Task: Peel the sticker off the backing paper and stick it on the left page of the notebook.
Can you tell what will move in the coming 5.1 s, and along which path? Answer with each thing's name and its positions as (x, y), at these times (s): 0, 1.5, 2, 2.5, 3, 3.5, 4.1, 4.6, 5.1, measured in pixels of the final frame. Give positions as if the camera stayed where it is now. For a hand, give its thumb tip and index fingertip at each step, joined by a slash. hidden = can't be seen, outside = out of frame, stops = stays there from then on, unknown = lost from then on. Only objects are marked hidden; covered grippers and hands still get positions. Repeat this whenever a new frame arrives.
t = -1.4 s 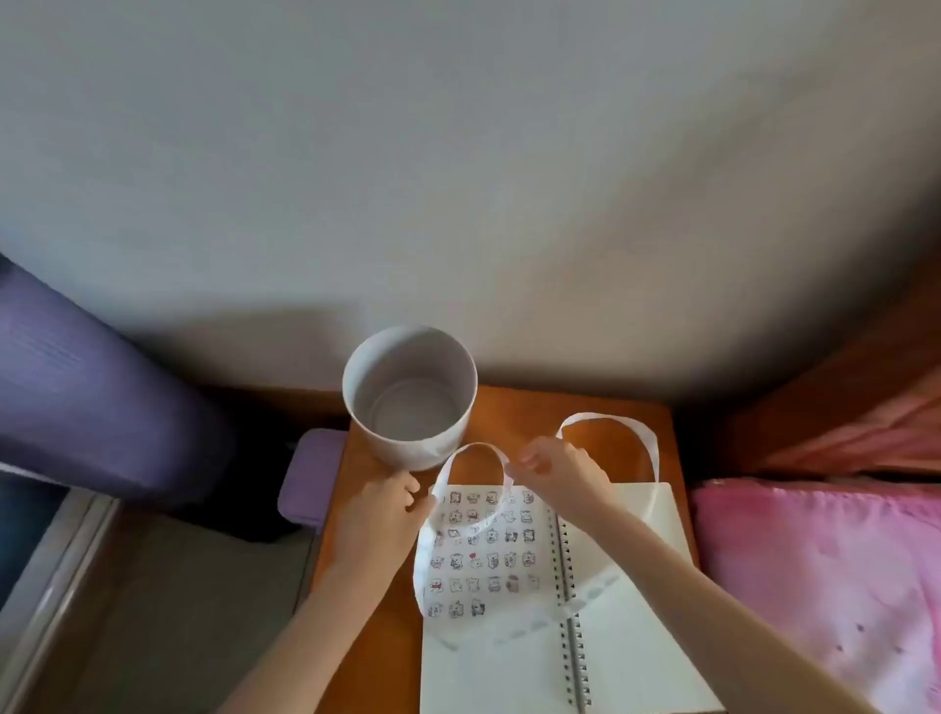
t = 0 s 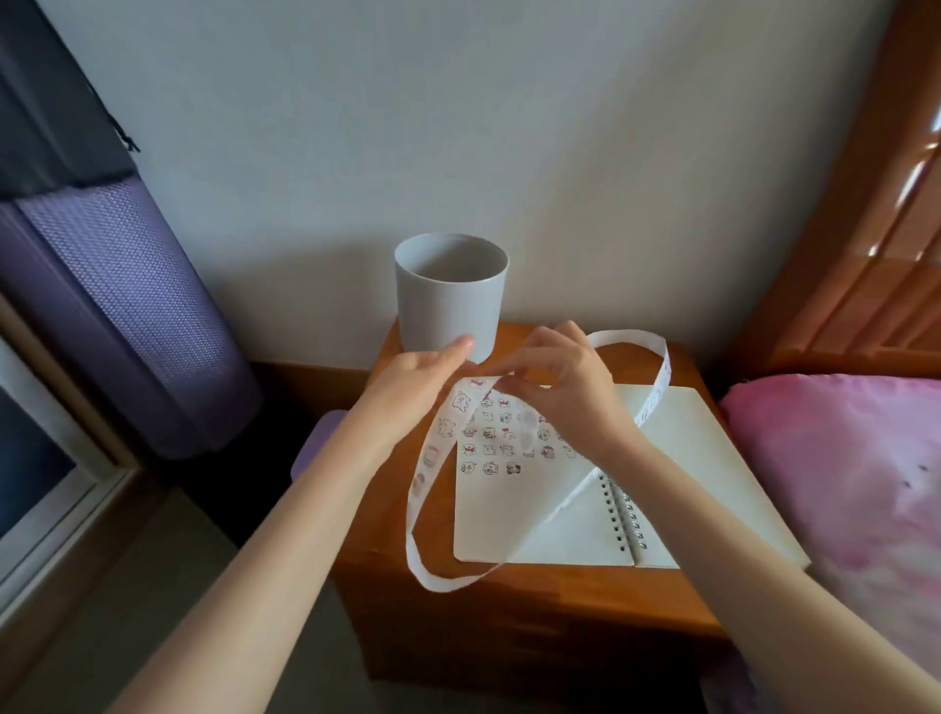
long white sticker backing strip: (416, 559) (471, 587) (504, 606) (467, 598) (480, 604) (523, 608) (488, 621) (483, 641) (480, 643)
round sticker with dark red square cartoon: hidden (482, 374) (495, 384) (507, 395) (511, 401) (514, 406) (555, 412) (534, 457) (533, 461)
round cartoon animal sticker: hidden (482, 402) (506, 398) (508, 422) (510, 426) hidden hidden hidden hidden
round cartoon cat sticker: hidden (478, 432) (505, 451) (497, 446) (502, 451) (507, 452) (489, 458) (488, 476) (486, 477)
round cartoon sticker with red heart: hidden (476, 455) (504, 476) (490, 471) (497, 476) (508, 479) (488, 485) (487, 501) (485, 502)
round cartoon bear sticker: hidden (474, 485) (504, 505) (485, 498) (493, 504) (511, 507) (488, 513) (485, 528) (484, 529)
round cartoon kitten sticker: hidden (472, 513) (503, 532) (480, 525) (489, 532) (514, 535) (487, 542) (484, 559) (481, 559)
left hand: (478, 334)/(486, 367) (499, 401)/(496, 382) (522, 416)/(524, 404) (513, 419)/(522, 402) (517, 422)/(524, 406) (521, 430)/(515, 415) (497, 423)/(492, 417) (497, 440)/(492, 435) (497, 443)/(493, 439)
right hand: (490, 379)/(484, 364) (511, 393)/(512, 390) (512, 400)/(510, 390) (513, 398)/(510, 398) (513, 398)/(518, 403) (517, 397)/(513, 405) (558, 413)/(555, 416) (539, 453)/(534, 450) (537, 456)/(535, 458)

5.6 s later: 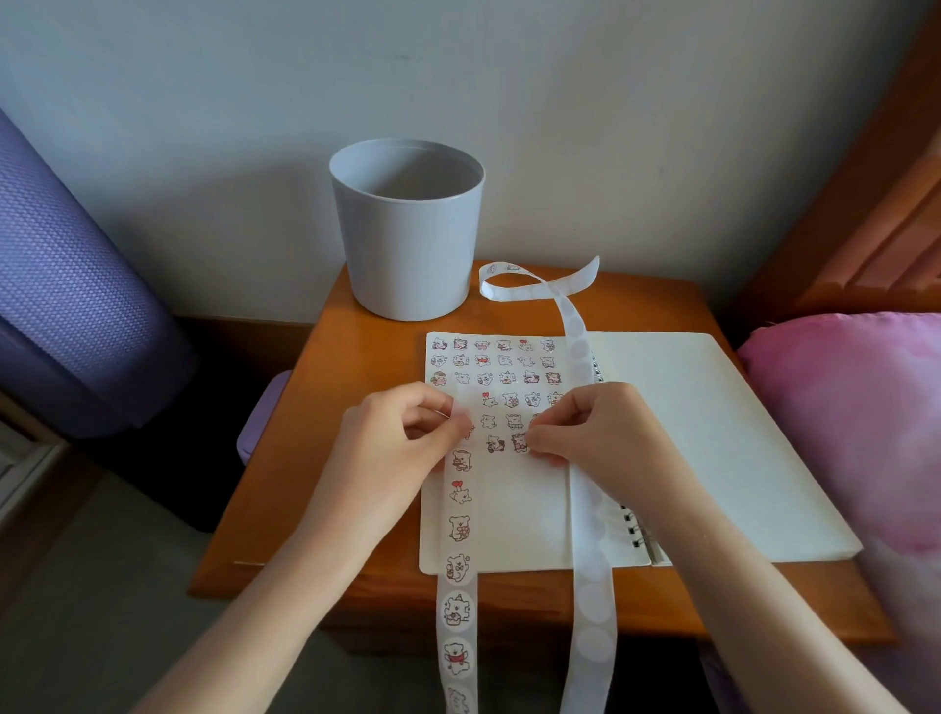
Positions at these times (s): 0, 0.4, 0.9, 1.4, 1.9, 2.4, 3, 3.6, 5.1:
long white sticker backing strip: (459, 682) (457, 682) (457, 683) (465, 670) (526, 667) (544, 679) (505, 698) (516, 700) (510, 693)
round cartoon animal sticker: hidden hidden hidden hidden hidden (498, 427) (538, 425) (559, 421) (543, 445)
round cartoon cat sticker: (462, 461) (462, 462) (462, 461) (463, 450) (498, 448) (505, 458) (489, 468) stops
round cartoon sticker with red heart: (460, 493) (461, 494) (460, 493) (463, 483) (501, 483) (510, 494) (492, 505) stops
round cartoon bear sticker: (459, 529) (459, 530) (460, 528) (463, 518) (507, 522) (517, 533) (494, 544) stops
round cartoon kitten sticker: (457, 567) (458, 568) (458, 568) (463, 559) (511, 561) (524, 574) (496, 586) stops
left hand: (474, 416)/(468, 407) (474, 417)/(468, 408) (472, 415)/(469, 409) (476, 406)/(469, 397) (500, 405)/(495, 399) (494, 394)/(501, 402) (482, 407)/(493, 415) stops
right hand: (529, 435)/(531, 443) (528, 437)/(532, 448) (522, 427)/(530, 415) (516, 399)/(513, 394) (495, 405)/(495, 402) (495, 412)/(507, 415) (541, 417)/(541, 421) (568, 414)/(564, 413) (545, 429)/(543, 432)

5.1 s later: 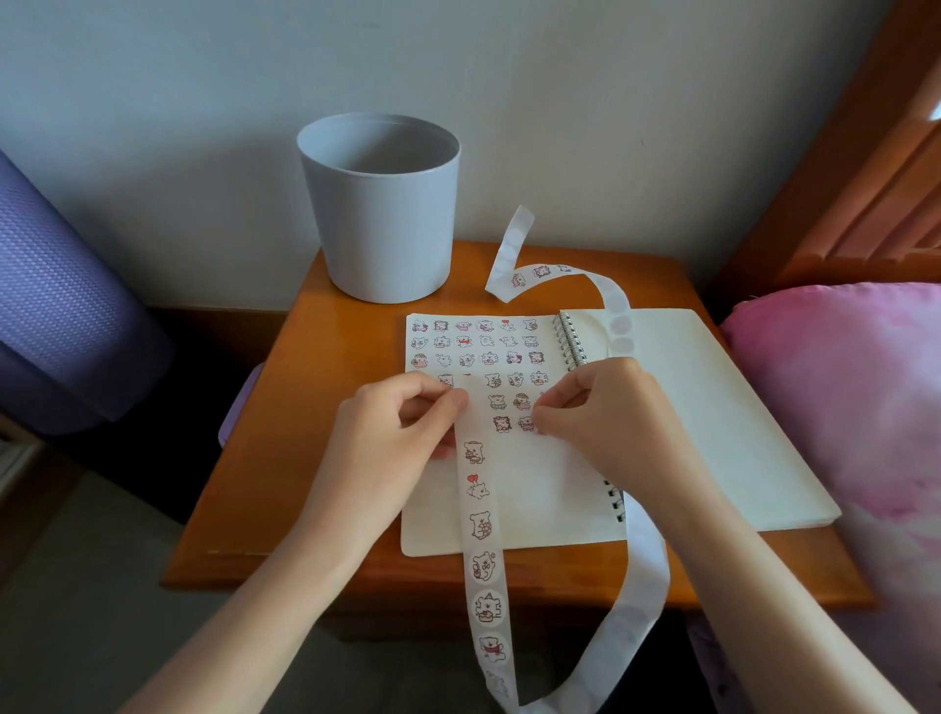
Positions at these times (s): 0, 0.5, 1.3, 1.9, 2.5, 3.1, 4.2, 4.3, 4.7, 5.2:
long white sticker backing strip: (496, 670) (493, 666) (494, 660) (517, 633) (505, 628) (533, 637) (499, 643) stops
round cartoon cat sticker: (473, 452) (472, 452) (472, 446) (486, 420) (494, 413) (493, 426) (558, 421) stops
round cartoon sticker with red heart: (476, 487) (476, 487) (475, 481) (492, 455) (495, 447) (499, 460) (481, 462) stops
round cartoon bear sticker: (481, 526) (479, 526) (479, 520) (497, 492) (497, 486) (506, 496) (485, 498) stops
round cartoon kitten sticker: (484, 565) (482, 565) (482, 561) (501, 530) (498, 524) (513, 535) (488, 537) stops
left hand: (464, 391)/(471, 396) (464, 392)/(468, 398) (463, 386)/(471, 394) (467, 361)/(483, 387) (490, 386)/(507, 391) (485, 390)/(494, 403) (471, 397)/(483, 404) stops
right hand: (528, 408)/(527, 411) (527, 406)/(528, 411) (517, 382)/(521, 378) (493, 405)/(491, 398) (495, 401)/(495, 399) (490, 414)/(497, 416) (552, 406)/(559, 410) (551, 404)/(557, 408) (553, 405)/(553, 407) (557, 401)/(552, 399)

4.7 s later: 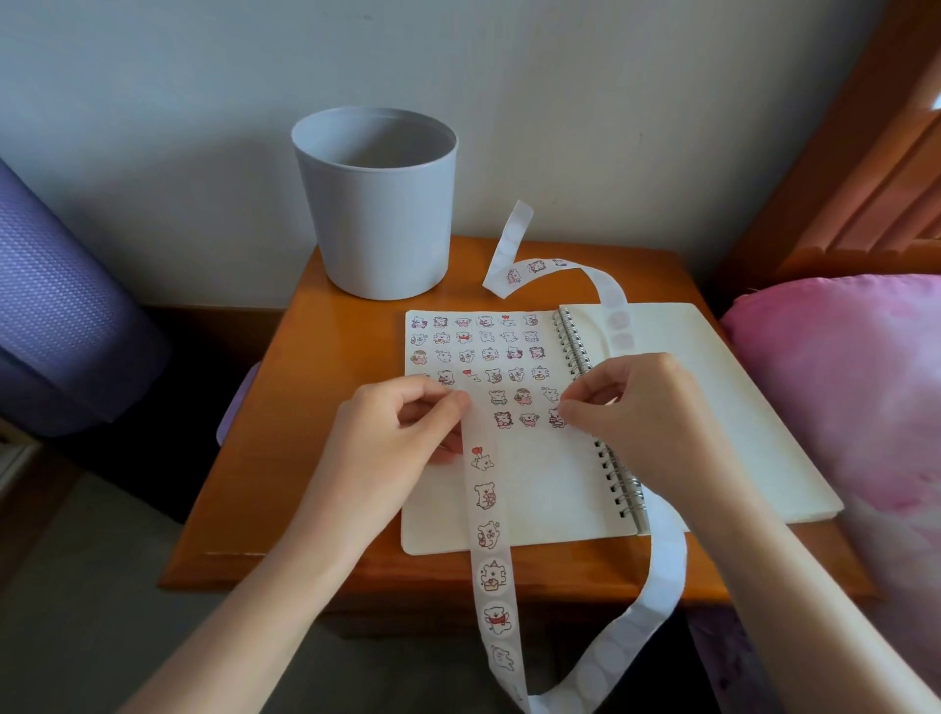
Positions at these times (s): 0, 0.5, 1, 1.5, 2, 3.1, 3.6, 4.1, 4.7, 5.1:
long white sticker backing strip: (500, 639) (499, 642) (500, 640) (496, 614) (498, 598) (417, 617) stops
round cartoon sticker with red heart: (481, 458) (482, 459) (480, 460) (468, 434) (468, 421) (409, 422) (422, 446) stops
round cartoon bear sticker: (485, 495) (485, 497) (484, 495) (474, 471) (475, 458) (401, 475) (386, 479) stops
round cartoon kitten sticker: (490, 533) (487, 535) (487, 535) (481, 511) (480, 495) (404, 514) (393, 513) stops
left hand: (471, 393)/(480, 402) (470, 394)/(479, 406) (469, 395)/(480, 402) (447, 365)/(459, 376) (464, 391)/(476, 402) (395, 407)/(400, 417) (374, 416)/(383, 424) stops
right hand: (554, 401)/(554, 402) (557, 396)/(553, 395) (543, 392)/(554, 387) (467, 410)/(477, 405) (472, 408)/(473, 402) (418, 418)/(417, 421) (418, 431)/(424, 435) (419, 432)/(427, 439) (417, 438)/(425, 438) (420, 427)/(431, 421)

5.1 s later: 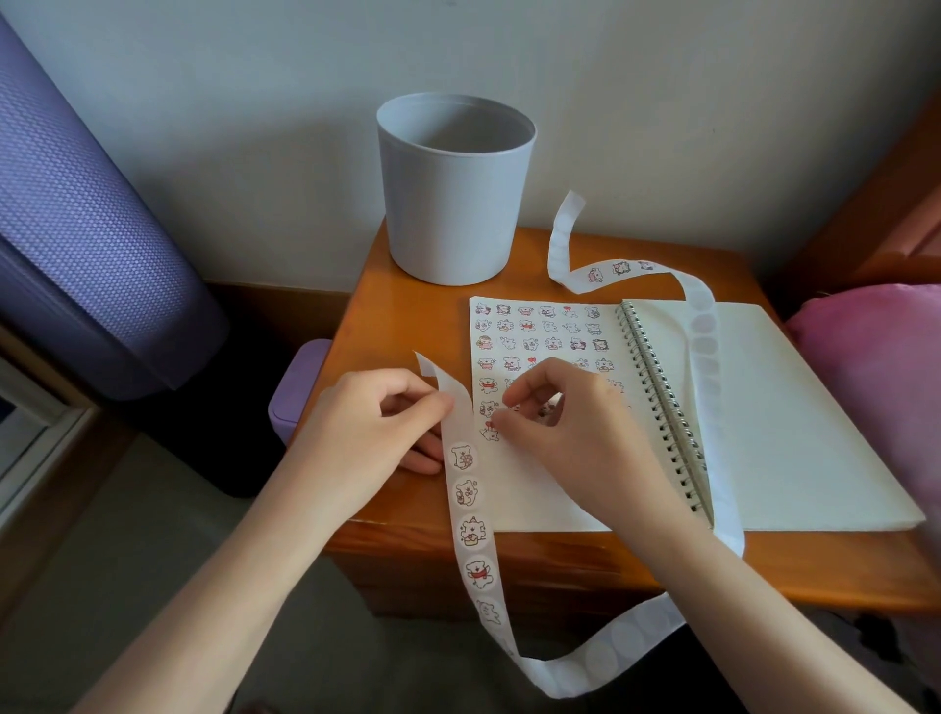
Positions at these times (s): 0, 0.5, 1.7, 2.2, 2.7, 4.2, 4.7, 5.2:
long white sticker backing strip: (485, 595) (500, 564) (515, 554) (491, 553) (488, 557) (492, 558) (491, 559) (494, 541)
round cartoon bear sticker: (462, 456) (471, 427) (491, 424) (501, 397) (530, 423) (519, 431) stops
round cartoon kitten sticker: (468, 492) (478, 464) (493, 457) (472, 456) (470, 459) (472, 459) (472, 460) (473, 443)
left hand: (453, 394)/(459, 402) (456, 362)/(464, 374) (493, 399)/(499, 401) (464, 393)/(469, 405) (461, 396)/(469, 404) (465, 396)/(471, 405) (467, 397)/(472, 404) (459, 379)/(470, 390)
right hand: (491, 410)/(503, 404) (478, 426)/(478, 416) (494, 416)/(495, 411) (511, 398)/(511, 398) (527, 410)/(532, 416) (518, 415)/(522, 421) (521, 418)/(532, 404) (533, 389)/(532, 386)

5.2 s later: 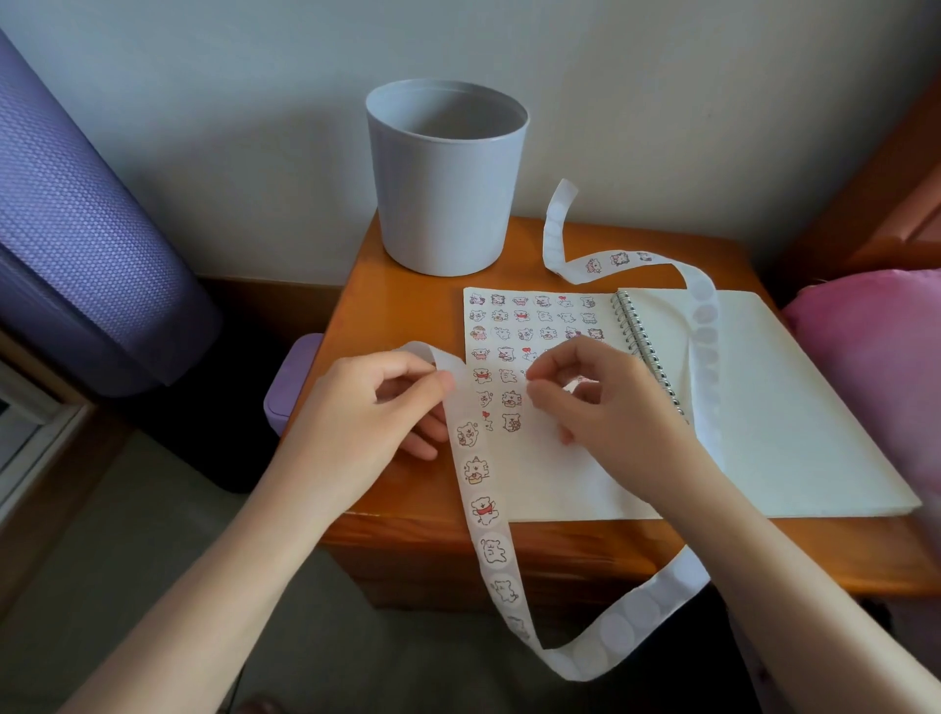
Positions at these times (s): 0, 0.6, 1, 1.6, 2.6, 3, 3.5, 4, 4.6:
long white sticker backing strip: (490, 531) (525, 509) (532, 508) (520, 513) (505, 523) (505, 522) (507, 523) (506, 509) (517, 486)
round cartoon kitten sticker: (468, 434) (500, 414) (503, 417) (501, 423) (542, 423) (540, 423) (539, 424) (539, 424) hidden
left hand: (452, 369)/(464, 380) (484, 357)/(497, 369) (499, 390)/(508, 397) (496, 394)/(495, 402) (488, 400)/(495, 407) (490, 398)/(493, 406) (491, 401)/(495, 407) (486, 386)/(492, 393) (491, 362)/(499, 370)
right hand: (528, 379)/(527, 376) (507, 406)/(508, 398) (510, 409)/(508, 404) (508, 414)/(507, 410) (541, 409)/(545, 411) (544, 408)/(546, 414) (552, 404)/(559, 391) (546, 385)/(546, 384) (514, 421)/(516, 408)

